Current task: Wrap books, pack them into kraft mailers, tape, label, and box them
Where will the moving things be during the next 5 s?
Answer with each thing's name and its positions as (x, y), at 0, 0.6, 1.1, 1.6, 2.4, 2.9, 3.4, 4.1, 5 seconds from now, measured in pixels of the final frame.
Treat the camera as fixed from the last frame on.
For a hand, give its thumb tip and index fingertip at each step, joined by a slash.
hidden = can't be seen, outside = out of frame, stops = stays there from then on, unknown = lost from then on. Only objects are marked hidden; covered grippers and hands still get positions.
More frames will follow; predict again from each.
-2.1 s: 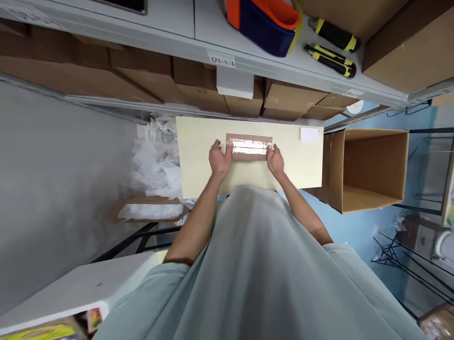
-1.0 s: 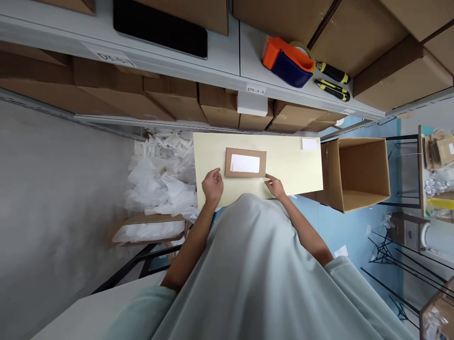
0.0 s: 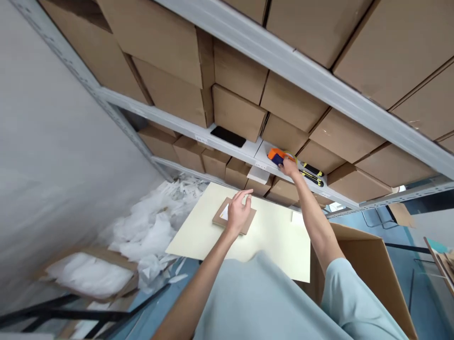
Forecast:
orange and blue tape dispenser: (279, 158) (254, 244) (262, 253) (269, 256) (273, 243) (271, 239) (271, 243) (281, 241) (242, 243)
left hand: (249, 197)/(253, 193) (254, 258)/(253, 253) (253, 254)/(251, 245) (260, 264)/(262, 263) (233, 237)/(232, 238) (232, 230)/(232, 230) unknown
right hand: (278, 165)/(282, 160) (256, 250)/(250, 253) (264, 268)/(260, 258) (273, 270)/(269, 263) (272, 252)/(275, 250) (269, 248)/(272, 245) (268, 252)/(270, 248) (278, 246)/(279, 247) (245, 248)/(238, 249)

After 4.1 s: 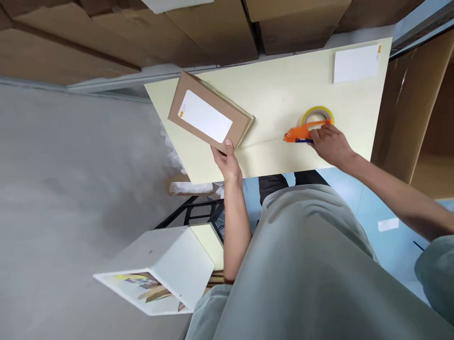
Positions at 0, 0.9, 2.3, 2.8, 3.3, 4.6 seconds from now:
small kraft mailer box: (210, 115) (220, 130) (209, 135) (217, 137) (217, 136) (181, 154)
orange and blue tape dispenser: (310, 129) (246, 154) (263, 149) (290, 149) (273, 116) hidden
left hand: (224, 140)/(214, 130) (194, 124)/(196, 120) (239, 133)/(243, 126) (249, 148)/(252, 140) (252, 146)/(254, 140) (184, 81)/(152, 12)
right hand: (305, 138)/(309, 137) (254, 159)/(247, 160) (269, 155)/(263, 156) (299, 152)/(289, 146) (278, 129)/(274, 124) unknown

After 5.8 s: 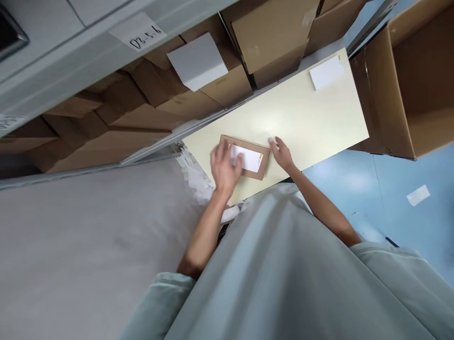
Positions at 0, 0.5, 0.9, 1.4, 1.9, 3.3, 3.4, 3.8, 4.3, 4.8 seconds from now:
small kraft mailer box: (244, 158) (249, 150) (257, 149) (265, 139) (281, 122) stops
white label with yellow logo: (326, 73) (326, 73) (326, 73) (326, 73) (326, 73) (346, 49) (351, 42) (348, 55) (352, 65) (371, 65)
left hand: (242, 154)/(235, 144) (220, 154)/(230, 157) (238, 150)/(244, 156) (251, 154)/(251, 152) (282, 149)/(259, 134) (344, 66)/(342, 51) (344, 66)/(345, 48) (330, 75)/(330, 58) (330, 77)/(331, 59) (368, 52)/(358, 47)
right hand: (268, 139)/(267, 141) (276, 140)/(274, 136) (272, 140)/(278, 131) (286, 136)/(287, 127) (314, 130)/(306, 122) (368, 21)/(354, 35) (363, 22)/(352, 36) (365, 37)/(360, 50) (371, 55)/(365, 67) (381, 55)/(370, 68)

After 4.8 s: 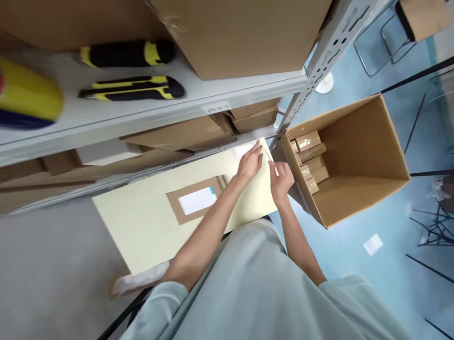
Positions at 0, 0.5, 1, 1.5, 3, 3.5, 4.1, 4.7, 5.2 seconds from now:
white label with yellow logo: (272, 162) (194, 217) (140, 264) (44, 326) (84, 322) outside (62, 330) (155, 244) (181, 241)
label backing paper: hidden hidden hidden hidden (93, 301) (51, 268) hidden hidden hidden
left hand: (267, 154)/(265, 147) (181, 241)/(196, 234) (109, 326)/(142, 287) outside (81, 318)/(93, 310) (25, 284)/(30, 280) (39, 268)/(80, 247) (109, 279)/(125, 268) (146, 262)/(149, 262)
right hand: (270, 162)/(270, 165) (202, 242)/(199, 230) (127, 303)/(128, 254) outside/(51, 291) (79, 339)/(96, 329) outside/(82, 337) (85, 325)/(101, 318) (159, 272)/(163, 275) (198, 222)/(205, 219)

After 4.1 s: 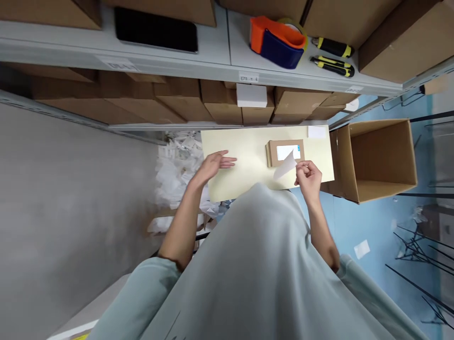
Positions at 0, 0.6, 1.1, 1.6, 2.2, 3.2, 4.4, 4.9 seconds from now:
white label with yellow logo: (285, 166) (304, 150) (315, 154) (309, 153) (294, 148) (291, 151) stops
left hand: (227, 149)/(231, 149) (296, 154)/(286, 159) (302, 157)/(293, 162) (296, 151)/(286, 154) (282, 146)/(277, 148) (279, 148)/(274, 150) (279, 156)/(274, 150) (275, 146)/(272, 146)
right hand: (297, 166)/(298, 169) (293, 172)/(292, 175) (318, 149)/(316, 152) (315, 151)/(313, 155) (302, 146)/(301, 148) (298, 148)/(297, 151) (293, 153)/(295, 150) (296, 145)/(299, 147)

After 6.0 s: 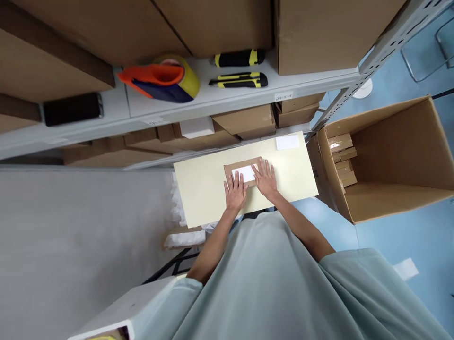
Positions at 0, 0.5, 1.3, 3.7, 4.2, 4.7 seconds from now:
small kraft mailer box: (244, 174) (247, 176) (281, 201) (370, 162) (357, 164) (354, 160)
left hand: (247, 186)/(242, 173) (241, 191)/(226, 179) (265, 203)/(264, 197) (372, 167)/(366, 158) (361, 169)/(356, 160) (352, 175)/(349, 171)
right hand: (255, 175)/(252, 165) (262, 182)/(269, 171) (299, 207)/(299, 197) unknown

